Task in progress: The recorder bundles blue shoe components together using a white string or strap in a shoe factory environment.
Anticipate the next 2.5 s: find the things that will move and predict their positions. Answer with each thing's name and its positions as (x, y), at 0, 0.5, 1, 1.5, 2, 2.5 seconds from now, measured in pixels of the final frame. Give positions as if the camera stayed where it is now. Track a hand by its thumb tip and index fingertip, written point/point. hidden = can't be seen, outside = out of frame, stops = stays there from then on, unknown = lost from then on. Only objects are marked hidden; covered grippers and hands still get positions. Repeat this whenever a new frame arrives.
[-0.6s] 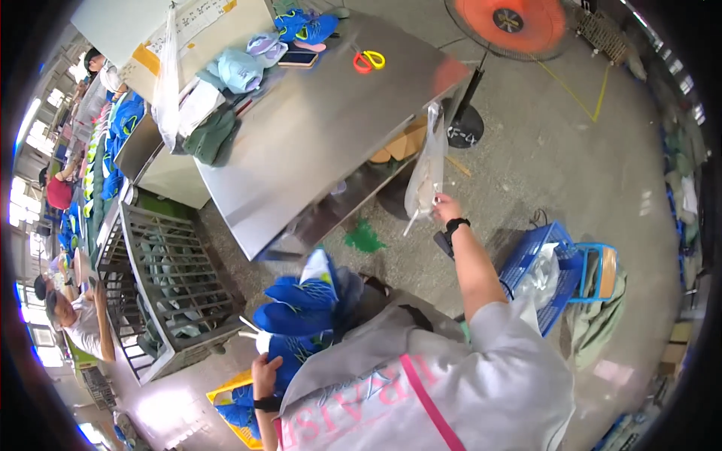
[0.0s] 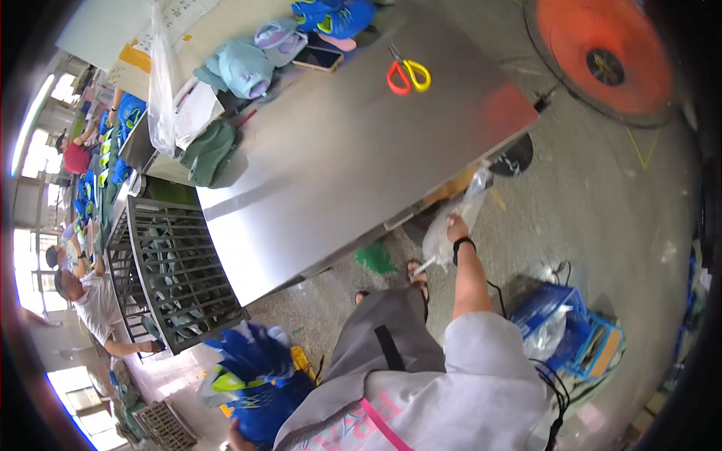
bundle of blue shoe uppers: (259, 378) (143, 350) (309, 122) (319, 125) (291, 152) (293, 141)
left hand: (230, 413)/(234, 408) (74, 374)/(63, 351) (245, 126)/(244, 98) (307, 220)/(297, 197) (309, 227)/(316, 211) (274, 186)/(308, 171)
right hand: (452, 225)/(452, 213) (450, 260)/(448, 257) (399, 257)/(388, 237) (358, 167)/(385, 130) (351, 177)/(336, 152) (391, 149)/(363, 138)

